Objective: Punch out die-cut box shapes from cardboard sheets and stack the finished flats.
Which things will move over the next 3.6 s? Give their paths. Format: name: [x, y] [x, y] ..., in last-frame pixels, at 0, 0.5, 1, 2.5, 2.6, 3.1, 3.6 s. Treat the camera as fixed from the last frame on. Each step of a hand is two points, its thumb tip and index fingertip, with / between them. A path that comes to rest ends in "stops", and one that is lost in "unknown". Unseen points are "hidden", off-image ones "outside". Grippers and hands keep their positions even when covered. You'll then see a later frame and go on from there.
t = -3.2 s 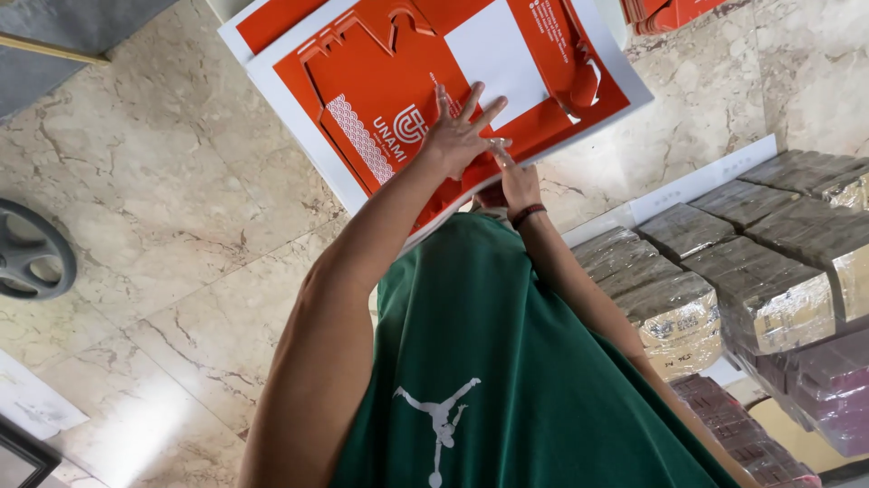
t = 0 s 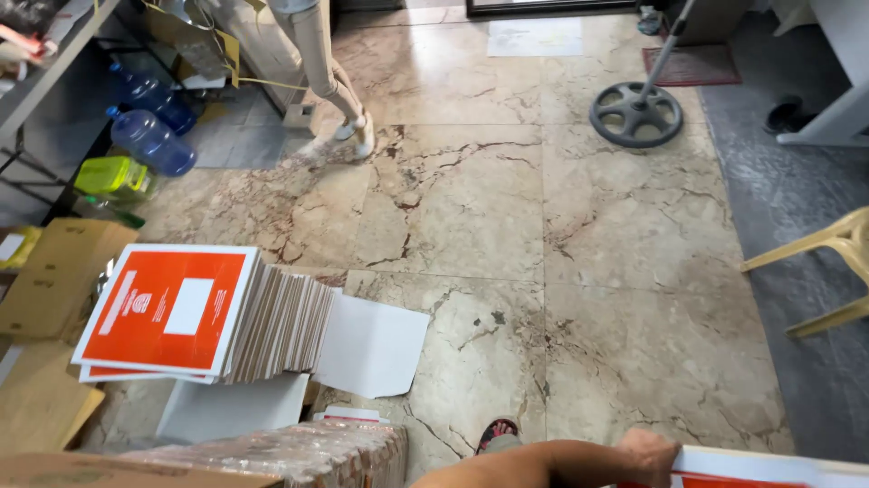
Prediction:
red and white cardboard offcut frames: [760, 474] outside outside outside outside outside outside
left hand: outside [691, 473]/[693, 459] outside/[658, 475] outside outside outside outside

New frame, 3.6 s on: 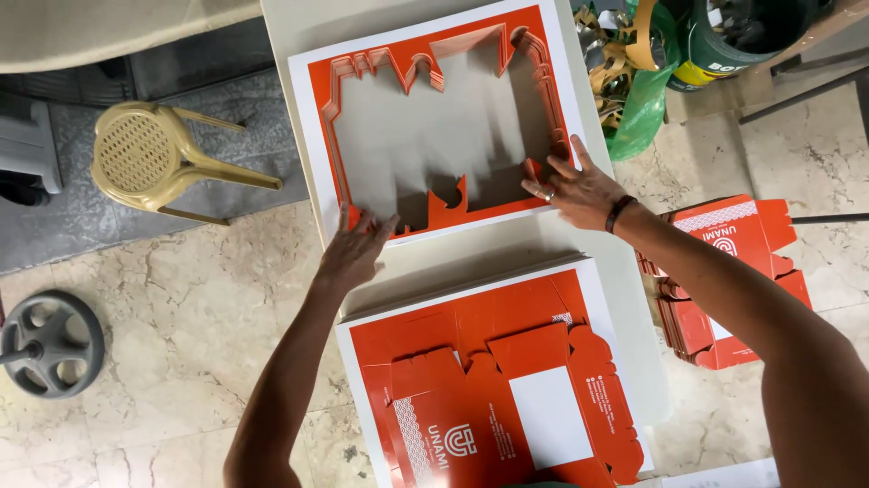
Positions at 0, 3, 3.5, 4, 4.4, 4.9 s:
red die-cut box flats: [509, 418] [622, 445] [662, 444] [577, 432] [599, 432] [786, 388]
right hand: [559, 215]/[530, 182] [680, 445]/[680, 448] [689, 448]/[687, 454] [665, 431]/[660, 422] [692, 432]/[697, 417] [797, 465]/[790, 459]

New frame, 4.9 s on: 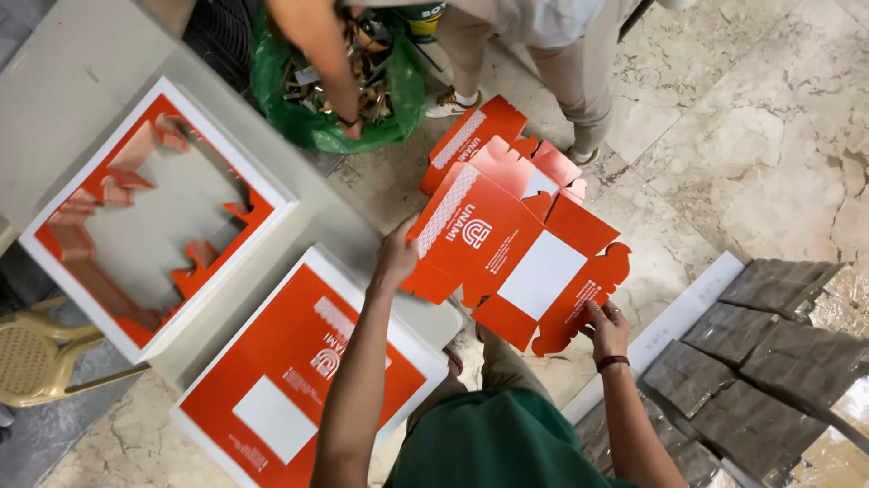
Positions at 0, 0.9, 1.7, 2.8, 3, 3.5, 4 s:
red die-cut box flats: [513, 255] [508, 181] [492, 181] stops
red printed sheets with white borders: [310, 386] [310, 386] [310, 386] [309, 361] [308, 362] [306, 369] [303, 375]
left hand: [412, 243]/[417, 217] [452, 164]/[435, 150] [391, 324]/[377, 302] [245, 484]/[237, 473] [245, 487]/[240, 476] [245, 485]/[237, 477] outside/[237, 484]
right hand: [589, 300]/[593, 297] [538, 231]/[551, 241] [513, 327]/[523, 342] [428, 352]/[440, 336] [429, 352]/[439, 337] [422, 357]/[433, 340] [420, 354]/[435, 338]

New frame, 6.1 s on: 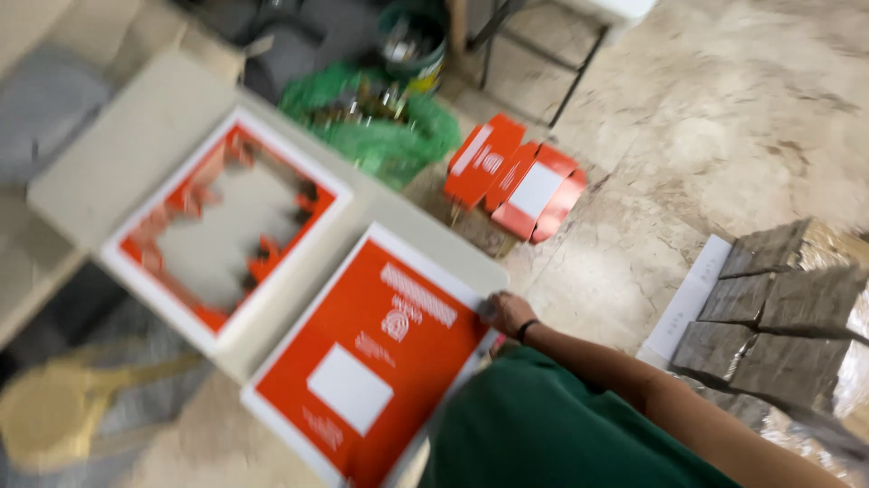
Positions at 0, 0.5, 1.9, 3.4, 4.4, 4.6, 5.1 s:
red printed sheets with white borders: [373, 355] [361, 359] [394, 369] [387, 363] [394, 356] [400, 353] [415, 348]
left hand: [375, 482]/[347, 458] [341, 483]/[336, 475] [432, 364]/[380, 358] [438, 335]/[409, 302] [444, 400]/[438, 371] [436, 423]/[447, 363] [460, 400]/[475, 341]
right hand: [480, 317]/[491, 302] [491, 294]/[501, 294] [498, 328]/[510, 329] [377, 288]/[410, 275] [481, 387]/[481, 398] [473, 378]/[474, 373] [476, 374]/[496, 395]

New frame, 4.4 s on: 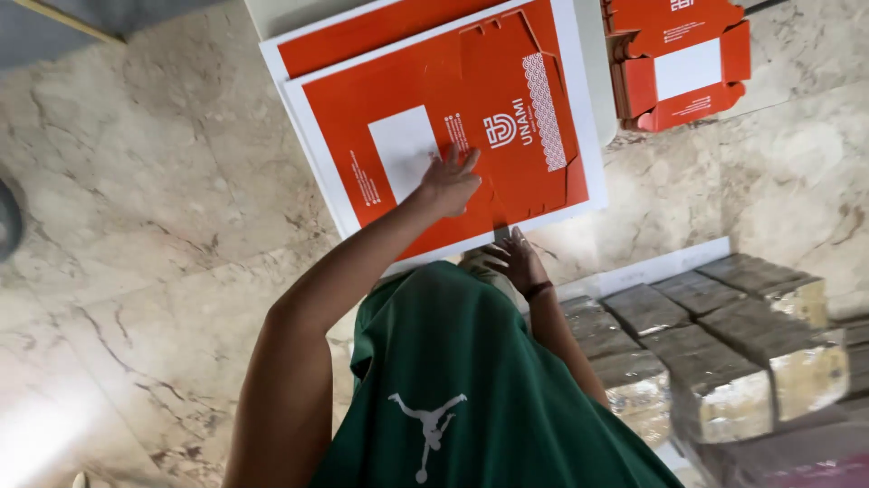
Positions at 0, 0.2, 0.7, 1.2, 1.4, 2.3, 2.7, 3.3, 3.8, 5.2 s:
red printed sheets with white borders: [445, 138] [450, 140] [477, 147] [478, 141] [482, 148] [480, 136] [485, 143] [484, 138] [509, 178] [434, 148]
left hand: [464, 215]/[475, 185] [446, 228]/[496, 184] [483, 225]/[539, 184] [504, 208]/[533, 144] [496, 207]/[537, 143] [432, 247]/[455, 186] [416, 223]/[459, 183] [420, 135]/[403, 76] [418, 172]/[407, 167] [515, 268]/[508, 250]
right hand: [514, 228]/[493, 235] [498, 214]/[496, 210] [516, 214]/[517, 243] [524, 205]/[526, 232] [517, 214]/[536, 240] [448, 257]/[454, 252] [443, 253]/[447, 248] [459, 242]/[453, 241] [530, 274]/[536, 265] [568, 176]/[570, 196]

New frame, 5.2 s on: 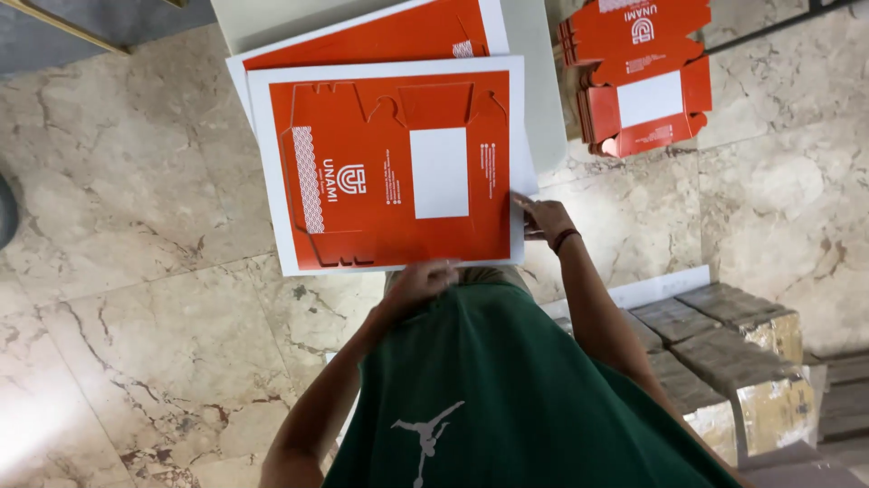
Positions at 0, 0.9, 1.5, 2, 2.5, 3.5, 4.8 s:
red printed sheets with white borders: [391, 165] [379, 167] [382, 164] [373, 159] [379, 160] [401, 157] [410, 149]
left hand: [459, 283]/[455, 265] [458, 211]/[482, 155] [459, 183]/[482, 133] [480, 207]/[488, 141] [493, 211]/[495, 136] [512, 200]/[506, 136] [491, 186]/[498, 141]
right hand: [516, 198]/[520, 217] [485, 133]/[523, 151] [482, 124]/[525, 141] [485, 166]/[514, 169] [496, 178]/[519, 195] [526, 203]/[534, 223] [514, 193]/[518, 210]

